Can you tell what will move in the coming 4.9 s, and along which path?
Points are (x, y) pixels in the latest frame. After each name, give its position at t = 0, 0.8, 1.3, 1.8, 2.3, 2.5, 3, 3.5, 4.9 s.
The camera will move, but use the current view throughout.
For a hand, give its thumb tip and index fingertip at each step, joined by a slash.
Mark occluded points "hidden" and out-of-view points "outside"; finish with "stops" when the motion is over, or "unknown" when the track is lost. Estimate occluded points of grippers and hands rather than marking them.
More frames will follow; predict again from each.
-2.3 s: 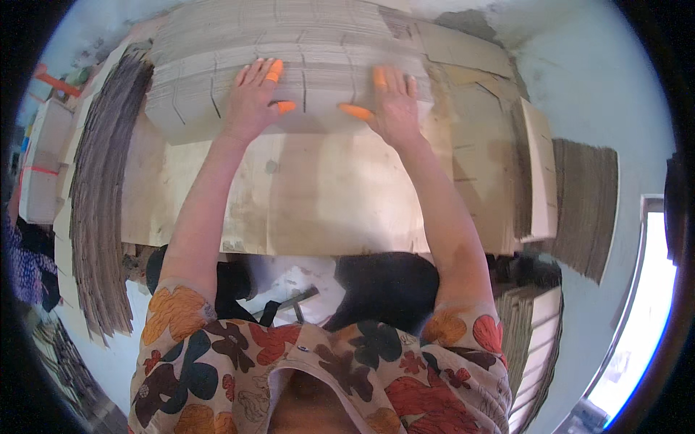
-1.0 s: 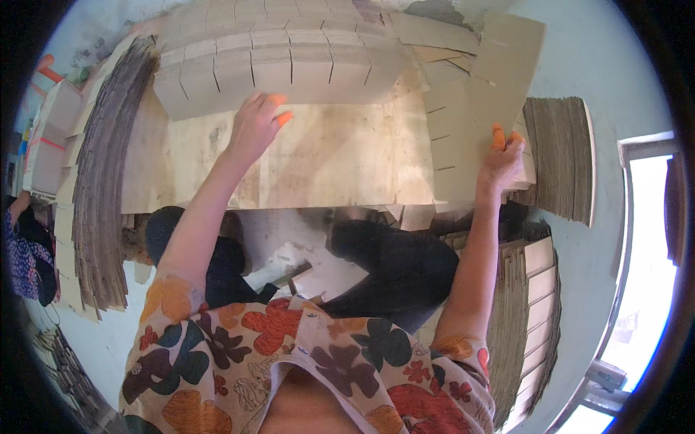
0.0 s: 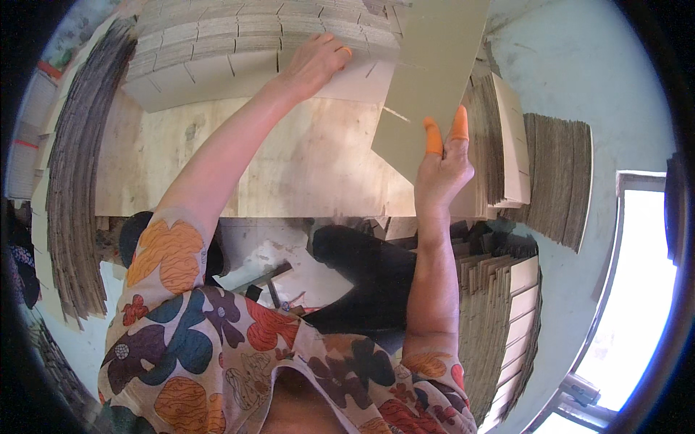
short slotted cardboard divider: (429, 81) (433, 91) (417, 100) (400, 92) (395, 78) (401, 77) (400, 84) (400, 120) (397, 127)
long slotted cardboard strip: (255, 76) (252, 84) (260, 118) (268, 144) (291, 161) (296, 159) (295, 166) (294, 194) (294, 209)
long slotted cardboard strip: hidden hidden (258, 80) (258, 80) (253, 76) (253, 77) (268, 100) (295, 150) (302, 154)
long slotted cardboard strip: hidden hidden hidden hidden hidden hidden (254, 69) (250, 65) (249, 98)
left hand: (337, 65)/(340, 62) (330, 78)/(334, 75) (342, 119)/(347, 121) (366, 153)/(366, 144) (330, 61)/(337, 51) (331, 62)/(341, 57) (356, 90)/(355, 90) (357, 86)/(352, 62) (345, 85)/(342, 83)
right hand: (432, 128)/(457, 112) (427, 142)/(459, 125) (420, 142)/(450, 118) (394, 158)/(421, 122) (389, 162)/(418, 117) (391, 161)/(421, 117) (396, 168)/(417, 124) (391, 207)/(412, 172) (399, 218)/(418, 172)

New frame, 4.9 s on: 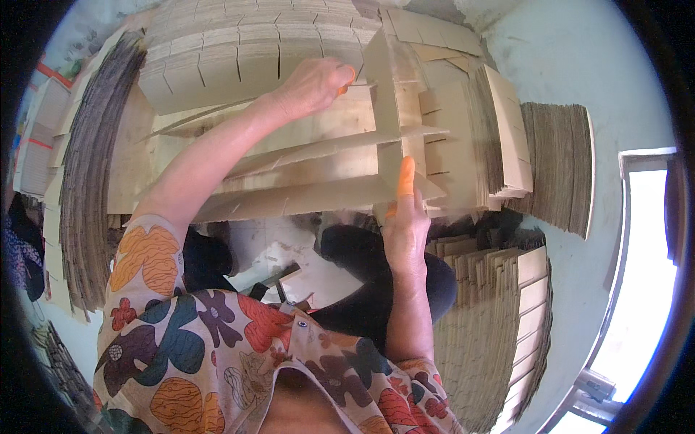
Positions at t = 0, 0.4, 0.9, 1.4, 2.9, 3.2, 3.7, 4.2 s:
short slotted cardboard divider: (389, 119) (371, 146) (374, 155) (374, 155) hidden hidden hidden hidden
long slotted cardboard strip: (293, 200) (275, 202) (287, 193) (279, 195) (261, 192) (256, 194) (240, 193) (242, 196)
long slotted cardboard strip: (302, 151) (282, 158) (259, 143) stops
long slotted cardboard strip: (252, 102) (261, 115) (268, 111) (239, 113) stops
short slotted cardboard divider: hidden hidden hidden hidden (421, 136) (421, 139) (380, 132) (365, 134)
left hand: (339, 85)/(336, 83) (338, 102)/(334, 96) (297, 106)/(299, 86) (250, 188)/(246, 166) (261, 188)/(260, 175) (263, 190)/(260, 173) (298, 191)/(299, 176) (304, 185)/(303, 177)
right hand: (397, 208)/(411, 161) (390, 211)/(390, 165) (419, 184)/(424, 160) (448, 173)/(467, 163) (463, 170)/(464, 170) (459, 171)/(459, 180) (420, 174)/(437, 144) (400, 166)/(413, 131)

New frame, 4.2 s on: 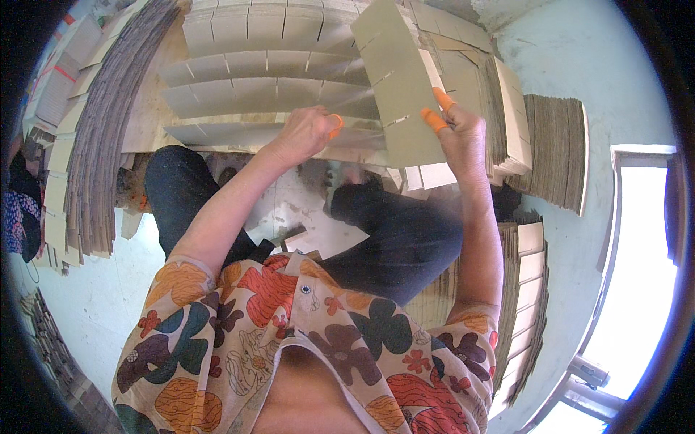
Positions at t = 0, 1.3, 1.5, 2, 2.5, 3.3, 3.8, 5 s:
long slotted cardboard strip: (274, 136) (274, 132) (274, 132) (277, 134) (276, 136) (289, 139) (289, 139) (260, 135)
short slotted cardboard divider: (400, 87) (384, 90) (376, 88) (371, 89) (373, 91) (373, 94) (369, 117) hidden
short slotted cardboard divider: hidden (425, 105) (425, 105) (425, 105) (425, 105) (425, 105) (425, 105) (366, 88)
left hand: (335, 131)/(335, 125) (334, 130)/(336, 126) (336, 129)/(338, 125) (333, 131)/(335, 127) (337, 132)/(338, 128) (332, 88)/(335, 86) (346, 97)/(348, 78) (307, 132)/(304, 133)
right hand: (427, 115)/(439, 88) (413, 113)/(415, 90) (400, 118)/(404, 98) (397, 137)/(399, 129) (396, 148)/(403, 113) (396, 151)/(400, 110) (396, 145)/(405, 127) (387, 99)/(397, 66)

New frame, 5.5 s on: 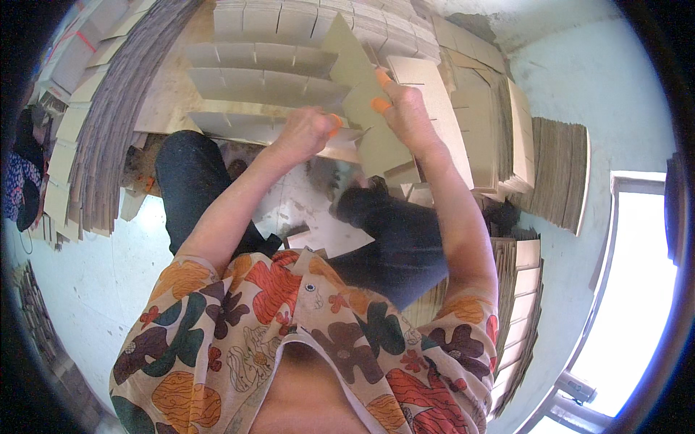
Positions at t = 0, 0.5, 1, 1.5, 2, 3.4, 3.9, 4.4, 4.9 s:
long slotted cardboard strip: (279, 128) (279, 127) (283, 130) (295, 130) (299, 132) (283, 132) (280, 133) (306, 130) (296, 133)
short slotted cardboard divider: (364, 98) (361, 91) (342, 88) hidden hidden hidden hidden hidden hidden
short slotted cardboard divider: (434, 109) (434, 109) (434, 109) (445, 124) (482, 88) (331, 75) (306, 89) (314, 106) (314, 106)
short slotted cardboard divider: hidden hidden hidden hidden (437, 128) (437, 128) (437, 128) (445, 130) (459, 121)
left hand: (329, 129)/(332, 125) (332, 125)/(332, 122) (338, 132)/(340, 118) (322, 133)/(324, 112) (290, 127)/(294, 106) (294, 121)/(293, 121) (299, 120)/(298, 121) (293, 127)/(295, 102) (286, 130)/(287, 110)
right hand: (377, 103)/(378, 74) (381, 99)/(378, 79) (410, 103)/(420, 91) (463, 134)/(462, 139) (503, 106)/(509, 98) (351, 73)/(359, 51) (328, 105)/(331, 98) (462, 140)/(484, 135) (484, 136)/(483, 143)

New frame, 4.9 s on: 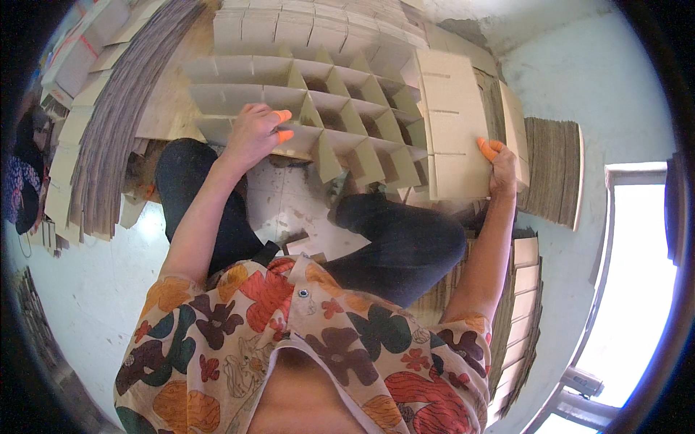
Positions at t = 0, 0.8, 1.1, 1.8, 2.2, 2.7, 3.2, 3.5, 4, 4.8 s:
long slotted cardboard strip: (296, 139) (278, 136) (273, 142) (273, 140) (271, 140) (274, 137) (273, 135) (274, 134) (268, 135) (246, 136)
short slotted cardboard divider: (454, 125) (339, 75) (275, 83) (275, 80) (279, 82) (276, 107) (277, 108) (277, 108) (277, 108) hidden
short slotted cardboard divider: hidden hidden (350, 106) (350, 106) (350, 106) (350, 106) (350, 106) (363, 112) (331, 51) (166, 91)
left hand: (287, 135)/(288, 116) (250, 129)/(250, 120) (252, 129)/(253, 123) (257, 126)/(255, 122) (260, 127)/(257, 124) (258, 128)/(260, 124) (260, 129)/(258, 118) (261, 125)/(260, 115) (249, 123)/(245, 104) (227, 121)/(225, 113)
right hand: (478, 139)/(477, 146) (382, 80)/(399, 61) (310, 85)/(316, 57) (306, 82)/(310, 58) (307, 86)/(317, 70) (289, 112)/(291, 100) (382, 120)/(406, 88) (399, 127)/(418, 100) (392, 75)/(403, 59) (259, 70)/(258, 38)

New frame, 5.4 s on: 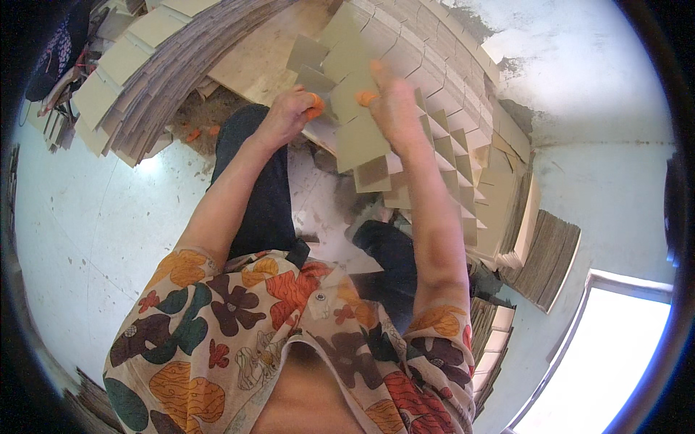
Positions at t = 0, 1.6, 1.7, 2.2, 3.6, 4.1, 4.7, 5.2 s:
long slotted cardboard strip: (328, 137) (344, 65) outside hidden hidden hidden hidden hidden
left hand: (315, 112)/(320, 106) (345, 102)/(365, 85) (237, 40)/(272, 12) (200, 11)/outside unknown
right hand: (363, 96)/(372, 73) (453, 161)/(462, 146) (453, 195)/(463, 169) (498, 280)/(514, 271) unknown

